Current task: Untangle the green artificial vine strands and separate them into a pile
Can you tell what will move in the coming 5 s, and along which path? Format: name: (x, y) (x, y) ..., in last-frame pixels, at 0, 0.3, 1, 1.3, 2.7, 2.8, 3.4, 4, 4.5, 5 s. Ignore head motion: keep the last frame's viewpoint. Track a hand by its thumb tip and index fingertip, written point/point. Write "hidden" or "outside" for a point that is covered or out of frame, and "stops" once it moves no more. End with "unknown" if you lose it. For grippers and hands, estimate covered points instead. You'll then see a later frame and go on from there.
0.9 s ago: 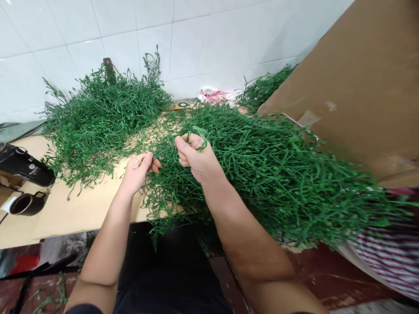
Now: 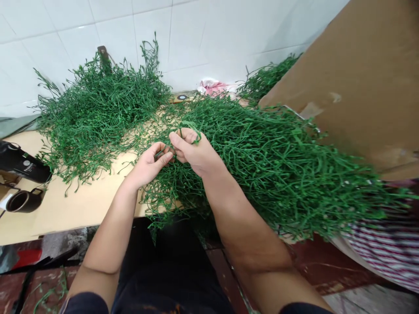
curled green vine sprig: (191, 129) (192, 125) (268, 77) (244, 86) hidden hidden hidden hidden hidden hidden
branching green vine sprig with buds: hidden hidden hidden hidden hidden hidden hidden (107, 128) (136, 133) (165, 122)
left hand: (176, 152)/(168, 157) (176, 156)/(171, 167) (170, 173)/(167, 169) (162, 164)/(159, 146) (16, 242)/(25, 238) (45, 232)/(53, 228) (126, 234)/(134, 223) (114, 147)/(111, 139) (135, 150)/(134, 148) (118, 137)/(121, 140)
right hand: (165, 133)/(185, 145) (168, 128)/(183, 139) (238, 64)/(237, 95) (209, 82)/(208, 105) unknown

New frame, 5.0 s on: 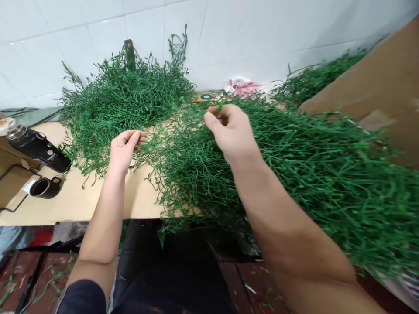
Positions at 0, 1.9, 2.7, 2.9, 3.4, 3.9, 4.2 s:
branching green vine sprig with buds: (193, 120) (161, 128) (237, 64) (255, 67) (272, 59) (214, 109) hidden
left hand: (141, 132)/(143, 136) (141, 146)/(137, 136) (172, 154)/(165, 134) (176, 146)/(174, 146) (180, 148)/(172, 162) (169, 129)/(164, 143) (178, 137)/(169, 153)
right hand: (204, 117)/(209, 114) (155, 125)/(167, 132) (197, 75)/(197, 105) (208, 62)/(202, 96) (226, 56)/(213, 92) (171, 130)/(176, 130) (179, 137)/(173, 127)

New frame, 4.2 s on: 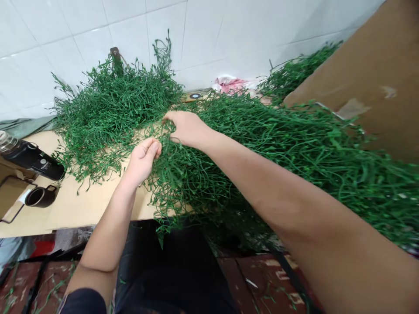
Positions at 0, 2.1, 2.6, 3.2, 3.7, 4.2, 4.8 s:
left hand: (162, 140)/(156, 155) (159, 171)/(157, 186) (195, 144)/(200, 124) (157, 152)/(153, 160) (127, 143)/(127, 148) (127, 144)/(135, 151) (129, 148)/(134, 147)

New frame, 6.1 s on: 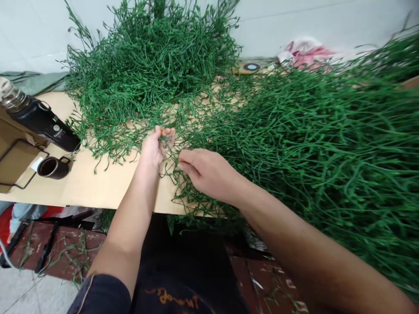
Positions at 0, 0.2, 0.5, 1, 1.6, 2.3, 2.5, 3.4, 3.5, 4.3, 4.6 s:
small handful of thin vine scraps: (165, 143) (152, 139) (162, 137) (168, 137) (154, 135) (167, 135) (163, 135) (168, 136) (169, 136) (183, 141) (170, 137)
left hand: (153, 127)/(157, 129) (143, 126)/(146, 127) (153, 123)/(160, 124) (162, 121)/(175, 118) (146, 122)/(152, 123) (165, 123)/(172, 123) (157, 120)/(164, 117) (167, 125)/(182, 117) (169, 124)/(185, 118) (180, 124)/(185, 128) (168, 120)/(176, 122)
right hand: (183, 173)/(187, 183) (194, 172)/(201, 184) (223, 145)/(222, 154) (215, 131)/(216, 121) (191, 160)/(190, 167) (177, 129)/(174, 137) (181, 134)/(179, 142) (179, 136)/(175, 130) (174, 142)/(171, 133) (202, 154)/(206, 165) (194, 174)/(196, 163)

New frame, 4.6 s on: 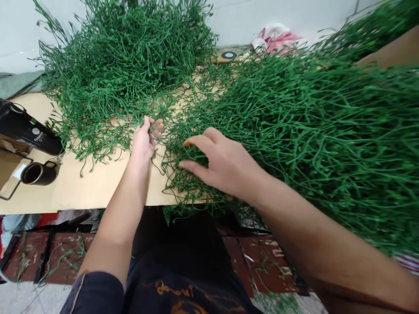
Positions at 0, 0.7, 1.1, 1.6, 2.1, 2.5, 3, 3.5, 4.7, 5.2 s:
large heap of green artificial vine strands: (308, 140) (317, 147) (317, 148) (333, 160) (312, 164) (308, 169) (289, 165) (297, 161) hidden hidden
small handful of thin vine scraps: (155, 133) (156, 133) (158, 134) (158, 136) (164, 139) (174, 140) (192, 148) (213, 158) (199, 149) (191, 150)
left hand: (151, 116)/(159, 117) (147, 115)/(156, 116) (151, 116)/(158, 121) (158, 116)/(162, 123) (167, 120)/(171, 128) (178, 124)/(179, 133) (208, 141)/(208, 150) (224, 144)/(222, 152) (208, 129)/(206, 138) (199, 130)/(197, 138)
right hand: (179, 165)/(181, 155) (193, 188)/(192, 177) (210, 206)/(205, 192) (292, 182)/(297, 124) (283, 154)/(323, 117) (298, 171)/(331, 147) (299, 222)/(337, 206) (301, 263)/(333, 261) unknown

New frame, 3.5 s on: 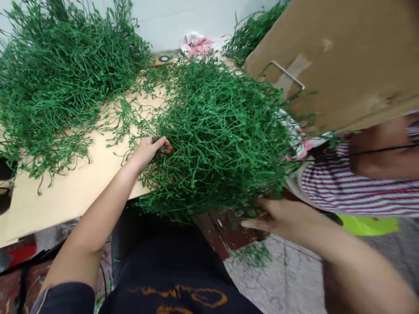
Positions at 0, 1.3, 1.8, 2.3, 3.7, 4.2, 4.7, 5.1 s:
large heap of green artificial vine strands: (219, 140) hidden hidden (225, 131) hidden hidden hidden (224, 155)
small handful of thin vine scraps: (162, 150) (149, 145) (143, 147) (135, 138) (153, 140) (155, 140) (152, 145) (161, 144)
left hand: (166, 137)/(167, 144) (151, 127)/(152, 135) (145, 129)/(146, 136) (136, 121)/(138, 126) (158, 123)/(160, 129) (168, 130)/(167, 138) (164, 133)/(161, 139) (169, 130)/(168, 138)

